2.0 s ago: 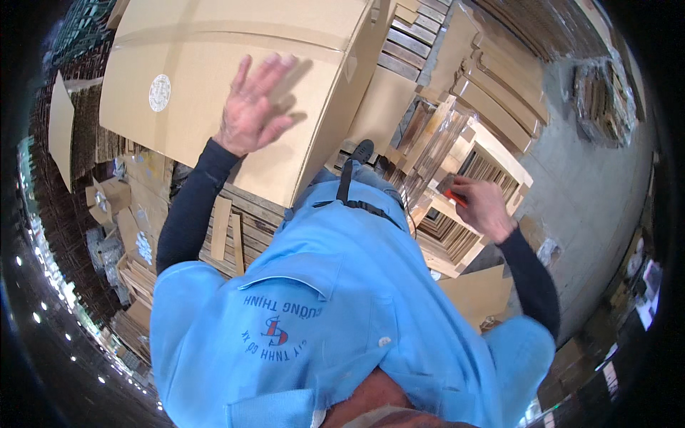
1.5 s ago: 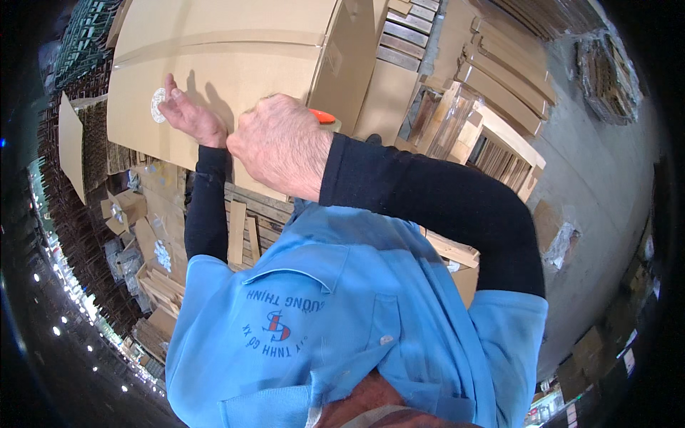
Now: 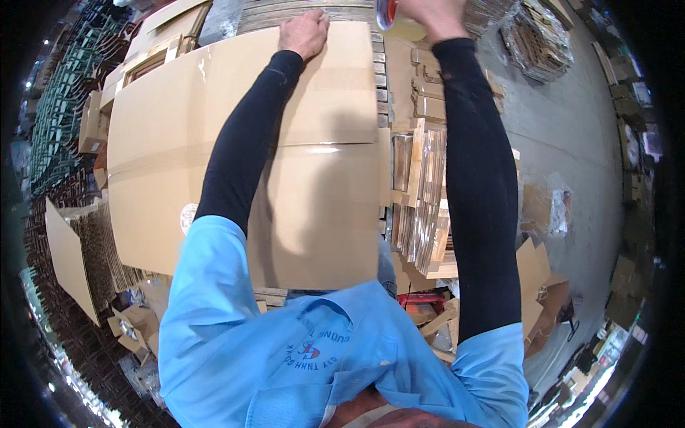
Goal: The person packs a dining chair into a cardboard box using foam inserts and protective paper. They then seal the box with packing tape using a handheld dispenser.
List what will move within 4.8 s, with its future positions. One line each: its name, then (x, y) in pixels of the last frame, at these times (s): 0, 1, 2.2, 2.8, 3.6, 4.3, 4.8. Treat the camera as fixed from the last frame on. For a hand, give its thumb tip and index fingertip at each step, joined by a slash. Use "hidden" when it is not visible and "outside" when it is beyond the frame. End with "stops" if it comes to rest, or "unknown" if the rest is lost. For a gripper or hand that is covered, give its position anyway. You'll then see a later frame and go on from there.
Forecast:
large ARTICLE cardboard box: (252, 155) (283, 169) (283, 182) (292, 177) (203, 208) (152, 252) (147, 243)
orange tape dispenser with tape roll: (394, 15) (391, 263) (387, 347) (353, 382) (365, 342) (139, 209) (116, 253)
left hand: (331, 19)/(322, 15) (382, 21)/(378, 19) (338, 301)/(346, 301) (390, 51)/(375, 42) (147, 233)/(134, 225) (158, 258)/(156, 246) (159, 254)/(143, 233)
right hand: outside (394, 277)/(406, 248) (384, 344)/(390, 330) (356, 381)/(366, 374) (368, 352)/(385, 335) (139, 221)/(142, 210) (115, 245)/(119, 235)

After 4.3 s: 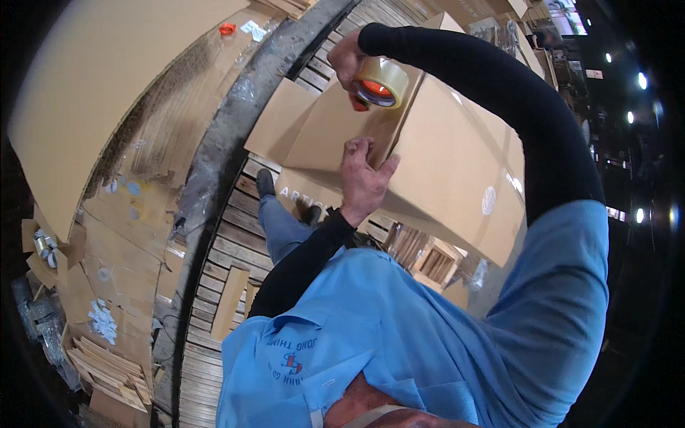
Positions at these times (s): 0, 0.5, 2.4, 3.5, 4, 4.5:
large ARTICLE cardboard box: (412, 150) (418, 136) (445, 130) (488, 145) (473, 144) (475, 145)
orange tape dispenser with tape roll: (378, 85) (494, 141) (507, 98) (437, 109) (431, 52) (431, 52)
left hand: (395, 159)/(373, 141) (415, 158)/(409, 120) (461, 112)/(457, 87) (426, 56)/(421, 43) (431, 21)/(422, 0) (424, 9)/outside
right hand: (356, 91)/(358, 84) (480, 127)/(471, 119) (501, 92)/(502, 85) (411, 146)/(439, 109) (412, 66)/(428, 50) (415, 62)/(430, 50)

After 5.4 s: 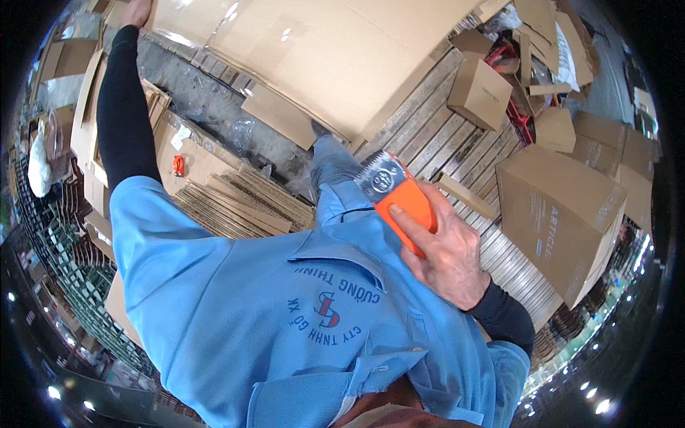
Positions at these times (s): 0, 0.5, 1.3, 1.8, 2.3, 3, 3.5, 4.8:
large ARTICLE cardboard box: (310, 48) (312, 55) outside outside outside outside outside (206, 48)
orange tape dispenser with tape roll: (398, 198) (403, 165) (541, 76) (511, 17) (496, 13) outside outside (358, 34)
left hand: outside outside (382, 109)/(314, 88) outside/(166, 4) (263, 64)/(226, 60) (325, 109)/(294, 99) (232, 58)/(225, 67) (208, 142)/(213, 128)
right hand: (411, 244)/(397, 209) (376, 200)/(372, 179) (543, 78)/(527, 54) (506, 14)/(510, 2) (489, 11)/outside outside outside (358, 35)/(349, 38)

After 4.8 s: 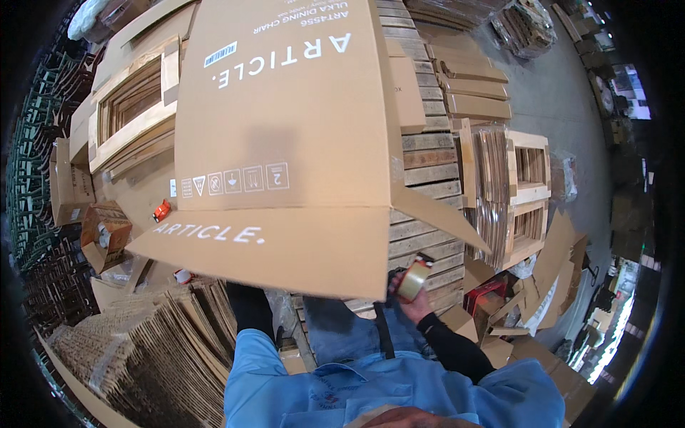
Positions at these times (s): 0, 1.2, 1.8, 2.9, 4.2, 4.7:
large ARTICLE cardboard box: (284, 134) outside outside outside outside outside
orange tape dispenser with tape roll: (412, 277) outside outside hidden outside outside
right hand: (412, 279)/(402, 274) outside outside outside outside outside

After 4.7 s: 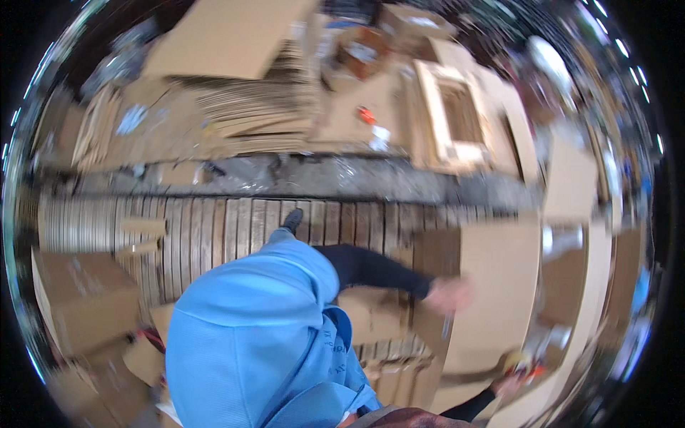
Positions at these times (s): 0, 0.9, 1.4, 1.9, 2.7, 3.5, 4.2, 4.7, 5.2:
orange tape dispenser with tape roll: (520, 366) (289, 0) (243, 5) stops
long folded cardboard insert: (143, 226) (143, 226) (143, 226) (143, 226) (148, 200) (189, 133) stops
long folded cardboard insert: (137, 248) (137, 248) (137, 248) (137, 248) (137, 211) (174, 123) stops
small carton marked EMPTY BOX: (163, 319) (163, 319) (163, 319) (163, 319) (163, 319) (163, 319) (160, 303) (137, 169) (148, 117)
left hand: (447, 303)/(454, 297) (258, 276)/(253, 281) (219, 311)/(220, 323) (163, 251)/(168, 266) (161, 225)/(156, 230) (172, 277)/(170, 285) (181, 328)/(186, 333) (134, 199)/(134, 202) (148, 222)/(150, 222)
right hand: (522, 359)/(530, 352) outside (167, 171)/(163, 148) (178, 222)/(180, 204) (169, 210)/(172, 203) (182, 202)/(187, 194) (162, 287)/(166, 277) (136, 144)/(145, 138) (177, 190)/(189, 187)

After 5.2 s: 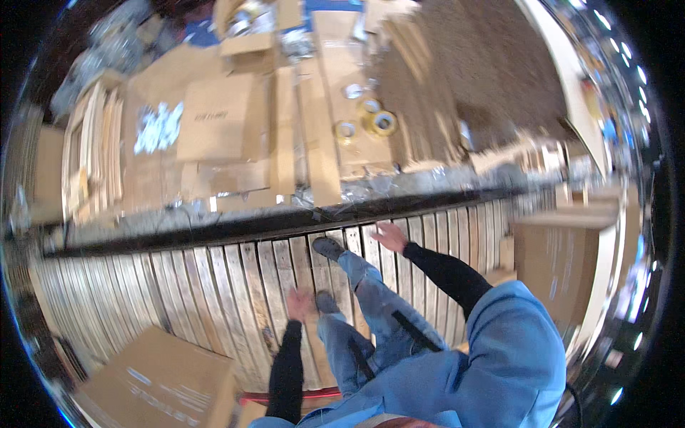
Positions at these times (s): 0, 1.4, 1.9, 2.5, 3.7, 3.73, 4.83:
small white desiccant packets: (171, 123) (171, 123) (171, 123) (192, 132) (311, 307) (319, 317) (630, 305)
left hand: (304, 287)/(298, 285) (286, 389)/(291, 390) (144, 300)/(151, 301) (186, 314)/(190, 326) (158, 286)/(158, 283) (158, 278)/(160, 277) (410, 213)/(401, 208)
right hand: (370, 236)/(376, 226) (393, 294)/(392, 295) (176, 168)/(185, 158) (191, 148)/(199, 138) (307, 288)/(303, 287) (320, 300)/(317, 298) (618, 310)/(611, 304)

